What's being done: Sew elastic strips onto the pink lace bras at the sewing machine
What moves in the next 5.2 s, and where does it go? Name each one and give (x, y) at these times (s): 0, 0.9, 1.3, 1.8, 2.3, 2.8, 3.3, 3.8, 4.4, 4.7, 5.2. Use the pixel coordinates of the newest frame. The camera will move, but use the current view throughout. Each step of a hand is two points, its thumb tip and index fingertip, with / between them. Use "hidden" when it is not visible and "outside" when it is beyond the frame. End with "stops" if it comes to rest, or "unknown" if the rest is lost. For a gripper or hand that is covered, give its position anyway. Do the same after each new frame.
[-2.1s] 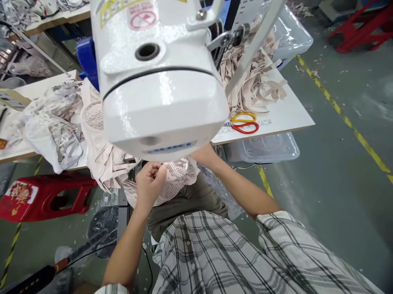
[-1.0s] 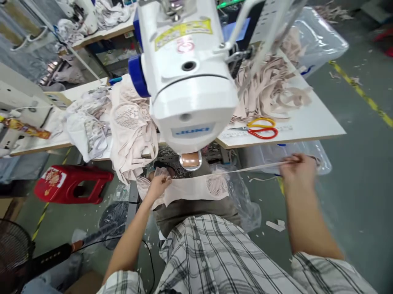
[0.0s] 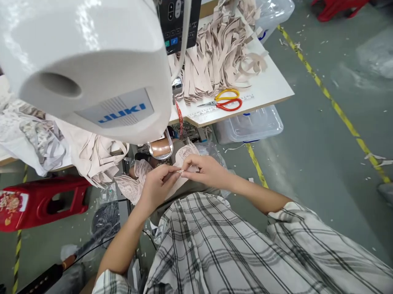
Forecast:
pink lace bra: (178, 170) (176, 181) (175, 174) (181, 179) (175, 178) (175, 173) (173, 172) (171, 166) (167, 164) (162, 162) (172, 157)
left hand: (179, 173)/(181, 171) (170, 176)/(172, 175) (171, 178)/(175, 177) (173, 168)/(173, 170) (169, 167)/(172, 164) (169, 168)/(171, 166) (170, 165)/(171, 158) (159, 156)/(158, 151) (155, 160)/(159, 149) (146, 157)/(159, 151) (160, 158)/(163, 146)
right hand: (182, 174)/(184, 172) (182, 181)/(180, 185) (180, 183)/(180, 186) (179, 173)/(178, 179) (176, 168)/(171, 171) (174, 159)/(177, 164) (176, 164)/(175, 168) (165, 148)/(168, 152) (168, 150)/(159, 147) (169, 150)/(161, 146) (172, 142)/(164, 136)

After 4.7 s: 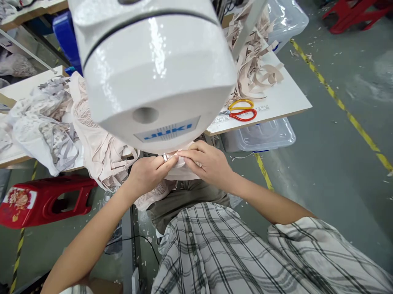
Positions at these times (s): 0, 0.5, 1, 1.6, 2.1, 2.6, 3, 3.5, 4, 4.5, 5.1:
pink lace bra: (178, 171) (190, 167) (191, 164) (192, 164) (195, 162) (190, 165) (187, 173) (154, 216) (170, 192) (176, 194) (188, 184)
left hand: (162, 165)/(175, 159) (177, 167)/(180, 155) (173, 165)/(177, 156) (172, 166)/(176, 157) (177, 163)/(178, 158) (170, 166)/(170, 156) (177, 174)/(176, 171) (140, 207)/(147, 209) (164, 179)/(165, 185) (167, 180)/(173, 181) (177, 178)/(176, 187)
right hand: (186, 159)/(178, 155) (190, 151)/(181, 144) (186, 144)/(174, 143) (183, 144)/(173, 144) (189, 143)/(175, 138) (186, 146)/(174, 135) (190, 162)/(193, 165) (151, 221)/(144, 205) (168, 184)/(170, 183) (173, 179)/(168, 173) (246, 111)/(236, 100)

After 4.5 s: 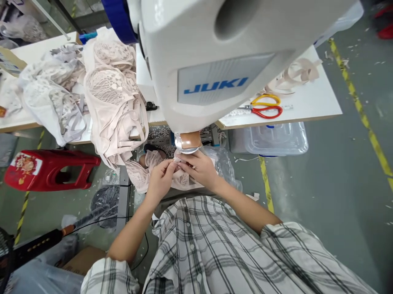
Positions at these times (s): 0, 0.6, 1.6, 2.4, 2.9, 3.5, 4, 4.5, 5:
pink lace bra: (181, 177) (194, 170) (182, 175) (180, 174) (184, 169) (189, 180) (213, 176) (206, 148) (206, 146)
red and yellow scissors: (263, 107) (257, 102) (202, 172) (197, 173) (230, 153) (261, 106) stops
left hand: (175, 162)/(180, 165) (184, 162)/(182, 171) (176, 160)/(182, 164) (177, 157)/(178, 162) (165, 156)/(168, 150) (189, 165)/(183, 167) (202, 149)/(199, 169) (189, 146)/(190, 138) (188, 143)/(188, 137)
right hand: (181, 162)/(176, 155) (271, 104)/(263, 90) (205, 176)/(199, 167) (196, 178)/(192, 166) (230, 158)/(229, 149) (210, 175)/(202, 164) (210, 142)/(209, 142) (196, 115)/(196, 113) (196, 113)/(196, 114)

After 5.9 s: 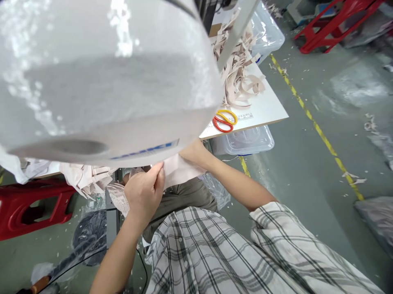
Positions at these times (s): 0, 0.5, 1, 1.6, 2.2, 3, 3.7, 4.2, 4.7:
pink lace bra: (178, 171) (175, 172) (167, 176) (166, 180) (185, 198) (176, 211) (194, 205) (187, 211) (177, 220)
pink elastic strip: hidden hidden hidden hidden hidden hidden hidden (212, 102) (198, 182)
left hand: (160, 170)/(161, 163) (155, 170)/(156, 164) (146, 172)/(150, 166) (144, 173)/(150, 166) (178, 194)/(178, 192) (162, 212)/(166, 217) (213, 194)/(208, 196) (188, 187)/(186, 187) (187, 196)/(180, 206)
right hand: (165, 137)/(164, 138) (163, 140)/(162, 140) (165, 147)/(161, 145) (166, 149)/(167, 151) (191, 209)/(190, 214) (213, 177)/(208, 178) (210, 111)/(211, 112) (209, 103)/(208, 104) (194, 193)/(189, 184)

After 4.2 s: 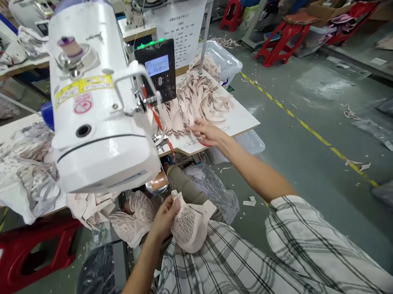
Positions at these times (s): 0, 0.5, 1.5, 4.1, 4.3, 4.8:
pink lace bra: (183, 224) (173, 233) (176, 221) (165, 203) (169, 202) (169, 195)
pink elastic strip: (189, 127) (187, 195) (178, 191) hidden hidden (162, 175)
left hand: (181, 201)/(181, 202) (180, 208)/(176, 220) (172, 202)/(168, 217) (156, 185)/(160, 181) (156, 186)/(159, 181) (153, 189)/(156, 184)
right hand: (186, 128)/(187, 128) (184, 205)/(180, 198) (178, 203)/(174, 204) unknown

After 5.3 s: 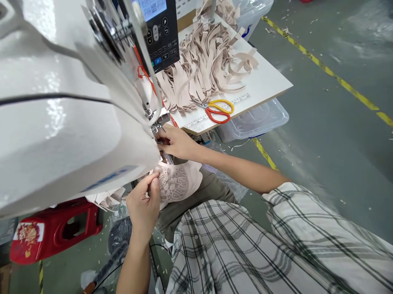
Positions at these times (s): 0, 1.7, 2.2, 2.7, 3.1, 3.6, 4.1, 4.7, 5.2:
pink elastic strip: (163, 158) hidden hidden hidden hidden hidden (161, 159) (160, 162) (161, 169)
left hand: (154, 180)/(158, 174) (175, 180)/(165, 165) (175, 179)/(164, 166) (174, 179)/(164, 165) (175, 179)/(164, 164) (177, 183)/(165, 167) (153, 175)/(150, 163) (142, 174)/(145, 174) (152, 179)/(153, 181)
right hand: (156, 146)/(157, 145) (159, 144)/(156, 143) (158, 142)/(153, 143) (159, 144)/(151, 142) (158, 144)/(154, 143) (162, 143)/(159, 141) (171, 165)/(175, 159) (169, 170)/(175, 162) (171, 172)/(175, 163)

